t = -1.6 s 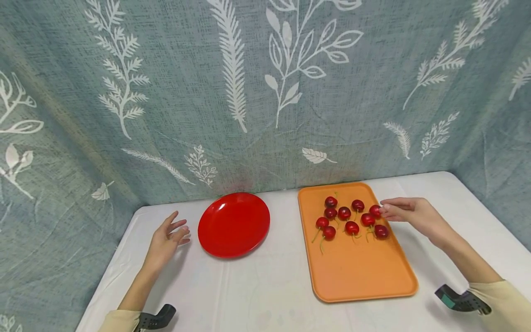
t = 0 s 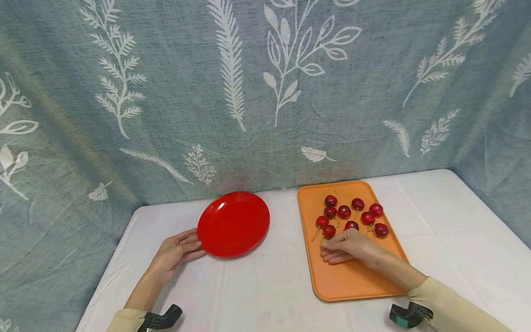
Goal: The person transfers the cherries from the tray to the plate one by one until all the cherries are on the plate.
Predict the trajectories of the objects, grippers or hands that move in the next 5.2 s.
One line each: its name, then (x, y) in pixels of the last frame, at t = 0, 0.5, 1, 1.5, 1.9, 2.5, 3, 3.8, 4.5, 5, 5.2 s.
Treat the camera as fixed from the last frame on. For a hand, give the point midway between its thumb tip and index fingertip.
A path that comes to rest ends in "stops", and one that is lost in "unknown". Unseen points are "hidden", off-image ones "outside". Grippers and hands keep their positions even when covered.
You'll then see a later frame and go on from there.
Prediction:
red cherry with stem: (329, 231) (329, 231) (330, 233) (314, 230) (289, 216) (255, 195) (239, 186) (227, 200) (223, 206) (218, 209) (217, 211)
right hand: (309, 243) (305, 244) (305, 243) (307, 237) (294, 229) (259, 212) (238, 200) (221, 210) (221, 216) (225, 214) (225, 211)

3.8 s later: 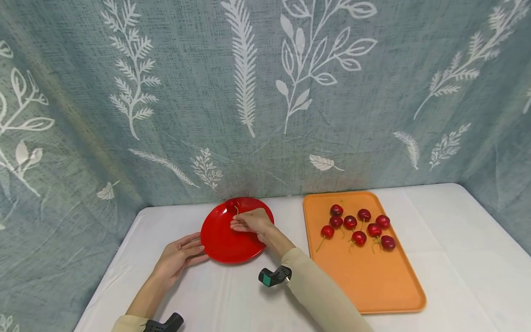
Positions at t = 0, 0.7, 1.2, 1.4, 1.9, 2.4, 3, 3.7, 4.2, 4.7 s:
red cherry with stem: (232, 205) (229, 211) (224, 214) stops
right hand: (225, 215) (225, 221) (229, 219) (229, 216) (243, 206) (262, 208) (291, 213) (307, 232) (310, 239) (307, 239)

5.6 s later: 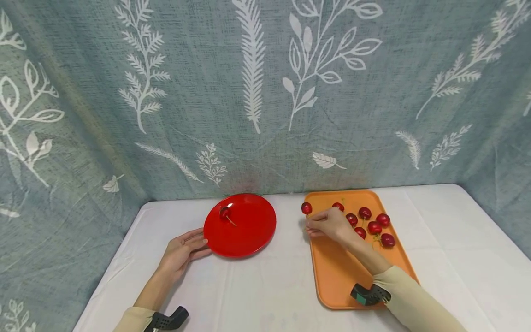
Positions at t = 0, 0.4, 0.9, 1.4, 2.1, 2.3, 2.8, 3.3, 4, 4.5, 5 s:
red cherry with stem: (306, 208) (284, 206) (259, 199) (246, 203) (236, 206) stops
right hand: (295, 220) (274, 220) (250, 213) (237, 214) (229, 215) (229, 215) (232, 216) (241, 210) (272, 213) (305, 217) (350, 219)

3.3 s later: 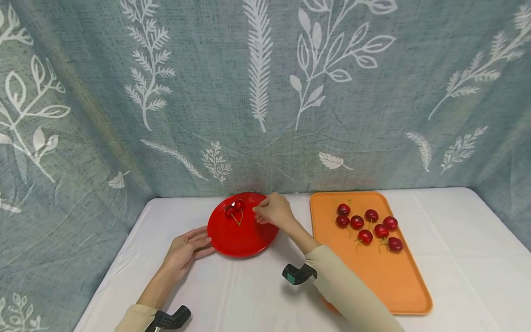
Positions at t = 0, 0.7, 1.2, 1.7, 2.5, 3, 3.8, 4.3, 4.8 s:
red cherry with stem: (365, 237) (365, 237) (365, 237) (365, 237) (365, 237) (365, 235) (371, 237) (354, 222) (329, 206)
right hand: (245, 209) (276, 212) (310, 217) (356, 221) (345, 239) (338, 240) (351, 245) (349, 224) (329, 212)

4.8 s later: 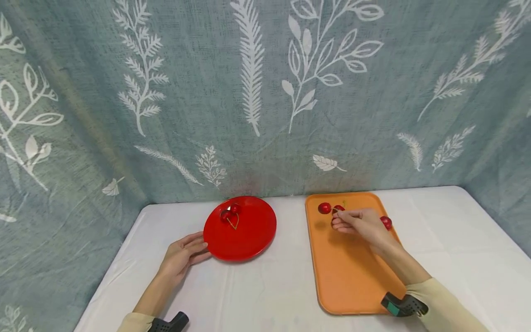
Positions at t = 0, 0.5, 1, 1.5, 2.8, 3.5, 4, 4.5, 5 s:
red cherry with stem: (324, 207) (297, 198) (265, 198) (248, 200) (241, 209) stops
right hand: (325, 214) (297, 203) (264, 201) (245, 203) (236, 217) (236, 210) (249, 204) (264, 199) (295, 198)

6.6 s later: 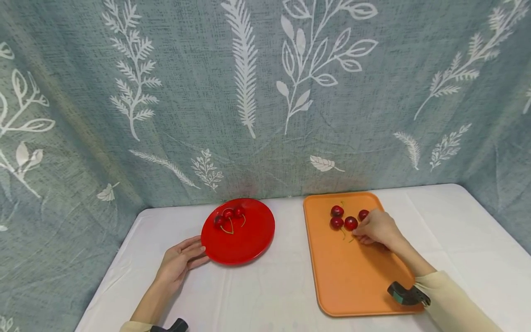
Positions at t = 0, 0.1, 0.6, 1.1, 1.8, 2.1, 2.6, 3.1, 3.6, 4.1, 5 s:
dark red cherry with stem: (350, 223) (350, 222) (349, 220) (336, 203) (291, 198) (272, 199) (257, 203) (250, 206) stops
right hand: (341, 232) (340, 233) (342, 230) (329, 213) (284, 208) (266, 208) (249, 212) (245, 215) (245, 215) (247, 214) (259, 206)

